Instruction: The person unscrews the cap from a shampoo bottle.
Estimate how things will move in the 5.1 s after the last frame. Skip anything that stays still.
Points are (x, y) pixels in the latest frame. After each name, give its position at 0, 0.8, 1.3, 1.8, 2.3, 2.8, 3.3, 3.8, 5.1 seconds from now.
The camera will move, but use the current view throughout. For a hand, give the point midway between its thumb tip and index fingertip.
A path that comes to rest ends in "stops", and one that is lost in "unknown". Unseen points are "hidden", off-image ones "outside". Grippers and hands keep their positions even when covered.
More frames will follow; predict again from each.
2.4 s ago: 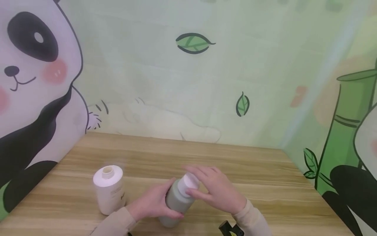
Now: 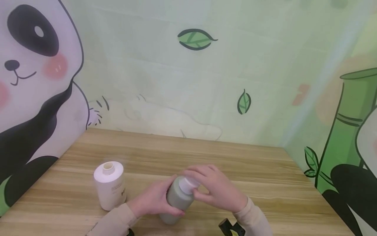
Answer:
white bottle cap: (189, 184) (190, 180) (190, 184) (190, 181) (190, 181) (190, 181) (194, 185) (193, 190) (218, 168)
right hand: (185, 177) (184, 174) (185, 178) (184, 172) (186, 174) (182, 173) (186, 181) (188, 187) (212, 162)

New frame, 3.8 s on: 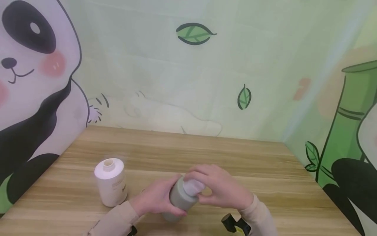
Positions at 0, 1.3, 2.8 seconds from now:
gray-green shampoo bottle: (180, 199) (182, 200) (249, 182)
white bottle cap: (193, 186) (218, 164) (278, 183)
left hand: (186, 192) (187, 191) (248, 174)
right hand: (189, 183) (212, 158) (267, 176)

